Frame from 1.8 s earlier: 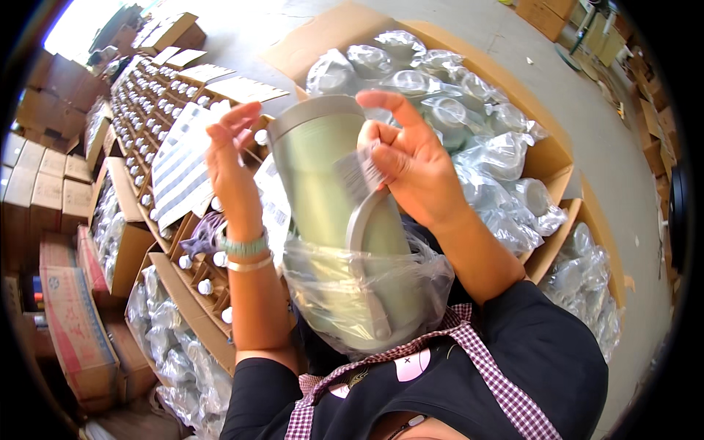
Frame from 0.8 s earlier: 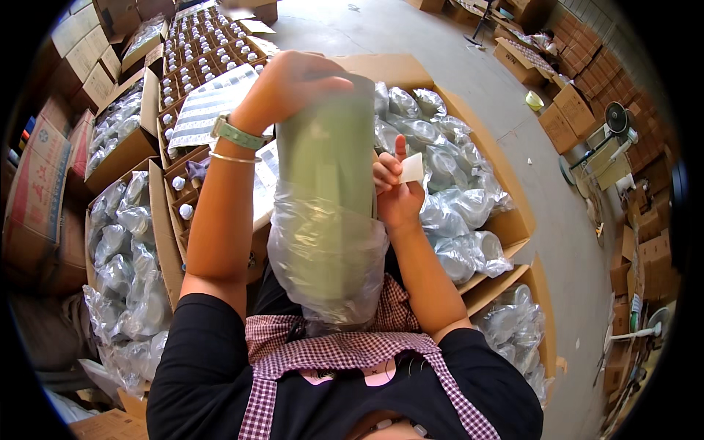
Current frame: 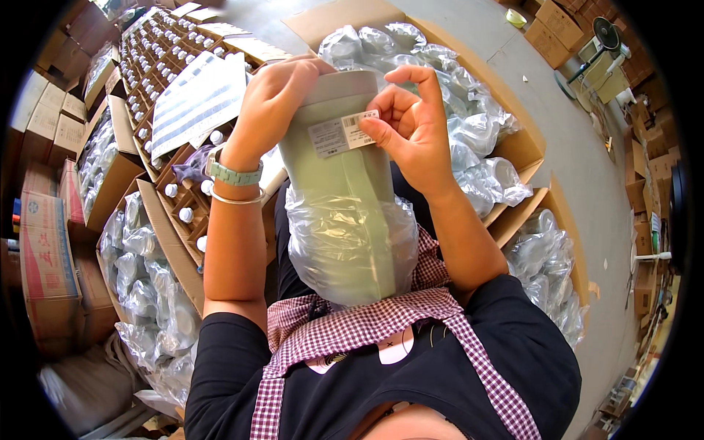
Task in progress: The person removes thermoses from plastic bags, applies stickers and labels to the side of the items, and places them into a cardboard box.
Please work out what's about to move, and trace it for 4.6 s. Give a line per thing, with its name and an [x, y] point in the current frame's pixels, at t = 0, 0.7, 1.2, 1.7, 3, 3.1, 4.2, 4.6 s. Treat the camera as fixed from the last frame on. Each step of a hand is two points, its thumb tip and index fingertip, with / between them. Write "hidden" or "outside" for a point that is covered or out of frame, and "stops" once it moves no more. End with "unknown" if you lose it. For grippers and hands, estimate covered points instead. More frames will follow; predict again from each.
green thermos jug: [343, 187] [354, 180] [358, 176] [355, 179] [347, 175] [352, 179] [384, 210] [600, 284]
clear plastic bag: [352, 244] [361, 240] [366, 236] [364, 239] [361, 243] [368, 237] [356, 209] [593, 275]
white barcode label: [344, 133] [353, 131] [351, 129] [352, 130] [339, 131] [345, 134] [305, 264] hidden
left hand: [320, 66]/[330, 82] [360, 139]/[341, 83] [329, 83]/[339, 87] [358, 147]/[347, 83] [293, 113]/[324, 72] [292, 105]/[329, 70] [234, 248]/[198, 241] [409, 206]/[416, 203]
right hand: [361, 120]/[388, 79] [368, 119]/[397, 83] [371, 117]/[402, 82] [365, 121]/[398, 85] [391, 217]/[390, 200] [395, 172]/[399, 165] [457, 235]/[424, 241] [582, 321]/[578, 315]

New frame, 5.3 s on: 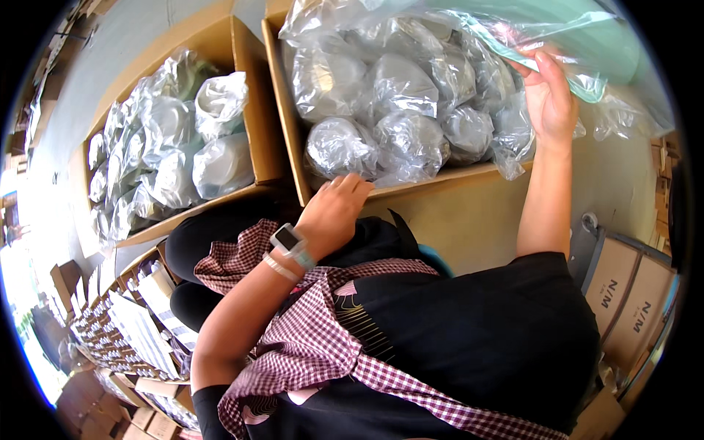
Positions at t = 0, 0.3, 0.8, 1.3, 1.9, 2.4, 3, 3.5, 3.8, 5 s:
green thermos jug: [539, 27] [516, 56] [521, 49] [171, 101] [187, 62] outside [502, 66] [498, 92] hidden hidden
clear plastic bag: [506, 27] [490, 54] [507, 54] [145, 117] [181, 82] outside [479, 49] [485, 74] hidden hidden
bagged pale blue-grey thermos: hidden hidden hidden [559, 111] [485, 78] [573, 84] [604, 115] [567, 85] outside [205, 54]
left hand: [354, 198]/[361, 186] [361, 174]/[356, 165] [381, 130]/[384, 101] [144, 178]/[138, 165] [99, 168]/[112, 130] outside [463, 94]/[459, 71] [473, 123]/[462, 101] [362, 178]/[362, 151] [162, 372]/[161, 367]
right hand: [546, 63]/[533, 50] [562, 111]/[553, 95] [471, 102]/[465, 88] [395, 167]/[389, 149] [450, 87]/[449, 91] [597, 116]/[589, 110] [631, 192]/[625, 161] [600, 148]/[576, 138] [565, 69]/[529, 68] [175, 44]/[188, 35]

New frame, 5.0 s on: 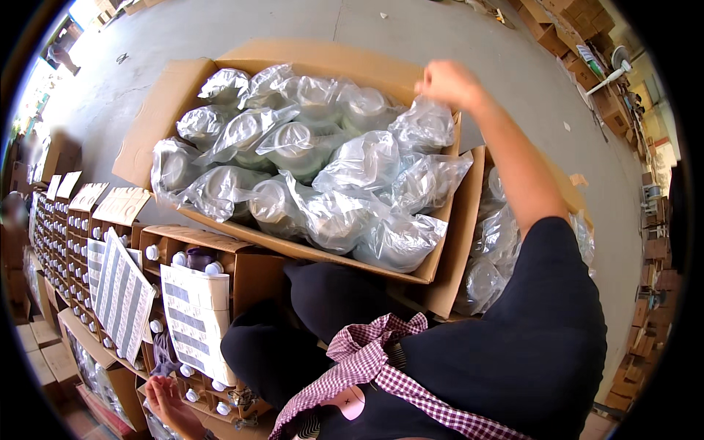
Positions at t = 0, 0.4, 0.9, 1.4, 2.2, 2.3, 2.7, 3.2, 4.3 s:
green thermos jug: [368, 110] [362, 115] [367, 47] [257, 373] [276, 353] [272, 350] [298, 331] [280, 380] [282, 363]
clear plastic bag: [368, 108] [362, 112] [365, 40] [219, 374] [270, 351] [288, 362] [329, 375] [322, 408] [318, 400]
black and gold brand sticker: hidden hidden hidden hidden hidden hidden [277, 294] [248, 381] [261, 375]
left hand: [155, 385]/[155, 377] [186, 373]/[188, 367] [225, 384]/[226, 377] [196, 401]/[197, 361] [316, 380]/[221, 371] [318, 383]/[227, 364] [352, 379]/[282, 362] [233, 424]/[179, 410] [243, 362]/[226, 349]
right hand: [412, 91]/[422, 94] [389, 123]/[389, 123] [421, 52]/[406, 40] [340, 362]/[317, 362] [276, 303]/[256, 267] [306, 346]/[284, 298] [298, 277]/[255, 217] [277, 345]/[200, 320] [283, 340]/[214, 316]

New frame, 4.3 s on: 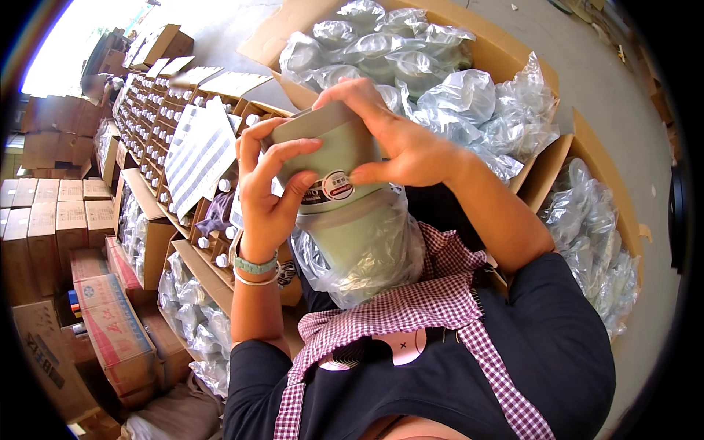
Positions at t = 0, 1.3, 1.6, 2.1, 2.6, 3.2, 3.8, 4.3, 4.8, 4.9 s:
green thermos jug: [347, 198] [344, 205] [376, 203] [331, 221] [329, 223] [333, 219] [332, 208] [341, 209] stops
clear plastic bag: [359, 253] [353, 275] [369, 271] [341, 273] [341, 273] [342, 271] [340, 265] [353, 272] stops
black and gold brand sticker: [327, 188] hidden [302, 75] [227, 83] [241, 75] [325, 118] [266, 139] [230, 155] [219, 134] [221, 131]
small blue and white sticker: hidden hidden hidden [293, 183] [300, 184] [275, 178] [250, 172] hidden hidden hidden
left hand: [316, 172]/[314, 143] [244, 119]/[274, 75] [300, 100]/[290, 76] [235, 127]/[226, 88] [278, 137]/[237, 91] [302, 169]/[302, 148] [251, 180]/[196, 148] [316, 196]/[243, 176] [297, 167]/[230, 146] [297, 169]/[229, 145]
right hand: [361, 172]/[323, 107] [434, 91]/[384, 105] [398, 84]/[383, 101] [333, 161]/[315, 113] [323, 163]/[315, 111] [330, 168]/[320, 102] stops

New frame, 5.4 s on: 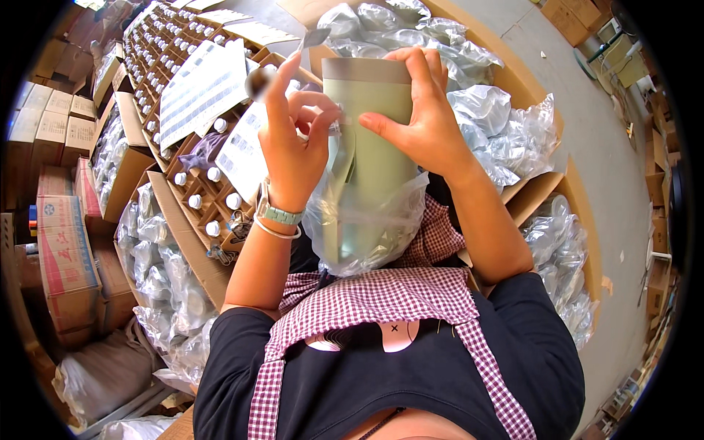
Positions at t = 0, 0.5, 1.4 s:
green thermos jug: [368, 165] [367, 161] [378, 152]
clear plastic bag: [364, 223] [364, 222] [354, 208]
left hand: [332, 111]/[293, 60] [324, 110]/[291, 62] [242, 227]/[216, 216]
right hand: [367, 117]/[387, 63] [367, 113]/[386, 61] [398, 104]/[417, 54]

